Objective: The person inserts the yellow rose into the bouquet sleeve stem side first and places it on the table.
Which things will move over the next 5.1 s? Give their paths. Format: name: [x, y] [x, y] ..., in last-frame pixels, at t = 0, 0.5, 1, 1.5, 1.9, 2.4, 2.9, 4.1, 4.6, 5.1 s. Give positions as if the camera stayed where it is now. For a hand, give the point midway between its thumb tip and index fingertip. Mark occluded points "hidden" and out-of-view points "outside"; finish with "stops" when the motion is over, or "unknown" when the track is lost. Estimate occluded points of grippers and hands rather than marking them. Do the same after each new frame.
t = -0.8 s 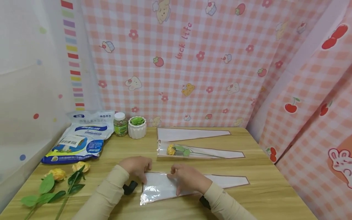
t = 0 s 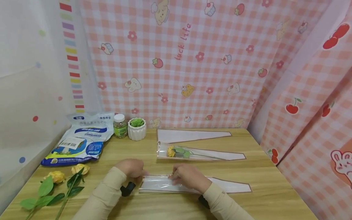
clear bouquet sleeve with white backing: [190, 185] [192, 181] [192, 178] [192, 181] [194, 177] [197, 176] [198, 176] [188, 170] [187, 168] [188, 172]
left hand: [145, 174] [148, 166] [150, 157] [157, 161] [156, 166] [162, 168] [166, 168] [159, 161] [159, 157] [161, 158]
right hand: [170, 179] [173, 173] [176, 173] [168, 171] [168, 177] [168, 172] [166, 168] [173, 162] [168, 162] [169, 163]

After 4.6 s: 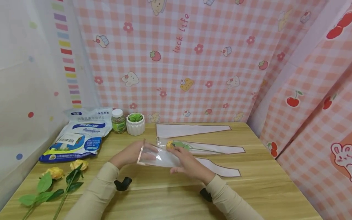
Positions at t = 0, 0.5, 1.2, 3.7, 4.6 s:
clear bouquet sleeve with white backing: [186, 163] [187, 167] [188, 164] [191, 168] [191, 168]
yellow rose with leafy stem: [73, 177] [73, 177] [73, 177] [79, 176] [88, 150]
left hand: [158, 152] [160, 154] [149, 153] [79, 187] [92, 161]
right hand: [167, 158] [168, 158] [173, 157] [175, 161] [175, 162]

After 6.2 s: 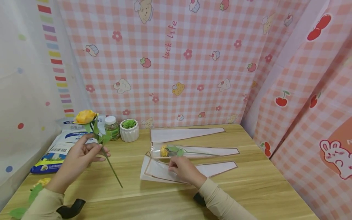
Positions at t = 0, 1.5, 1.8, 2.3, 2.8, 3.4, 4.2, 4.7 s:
yellow rose with leafy stem: [96, 134] [119, 137] [123, 143] [133, 148] [135, 152] [132, 159] [129, 164] [127, 169]
left hand: [103, 137] [128, 138] [133, 142] [142, 150] [144, 153] [140, 160] [136, 169] [133, 183]

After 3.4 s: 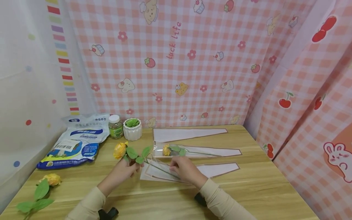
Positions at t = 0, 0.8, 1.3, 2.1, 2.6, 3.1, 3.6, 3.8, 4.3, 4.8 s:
yellow rose with leafy stem: [135, 157] [132, 162] [130, 167] [128, 174] [130, 175] [133, 173] [139, 172] [141, 173] [145, 172] [145, 169]
left hand: [143, 158] [139, 168] [135, 181] [108, 178] [118, 170] [122, 170] [127, 172] [129, 173] [133, 172] [133, 168]

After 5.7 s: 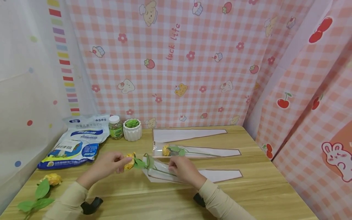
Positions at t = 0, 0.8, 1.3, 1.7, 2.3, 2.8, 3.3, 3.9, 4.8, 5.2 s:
yellow rose with leafy stem: [142, 164] [152, 165] [157, 166] [157, 163] [160, 164] [161, 165] [162, 167] stops
left hand: [130, 160] [140, 164] [144, 164] [144, 160] [146, 163] [147, 160] [147, 163] [148, 162] [146, 171] [145, 171]

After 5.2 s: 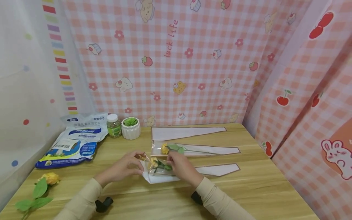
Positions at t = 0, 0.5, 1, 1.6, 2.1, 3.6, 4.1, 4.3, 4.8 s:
yellow rose with leafy stem: [163, 165] [162, 168] [162, 165] [162, 168] [160, 173] [169, 173] [173, 173] stops
left hand: [144, 170] [147, 173] [143, 172] [142, 175] [141, 171] [140, 166] [151, 168] stops
right hand: [166, 160] [166, 161] [167, 161] [166, 162] [165, 162] [174, 170] [178, 170] stops

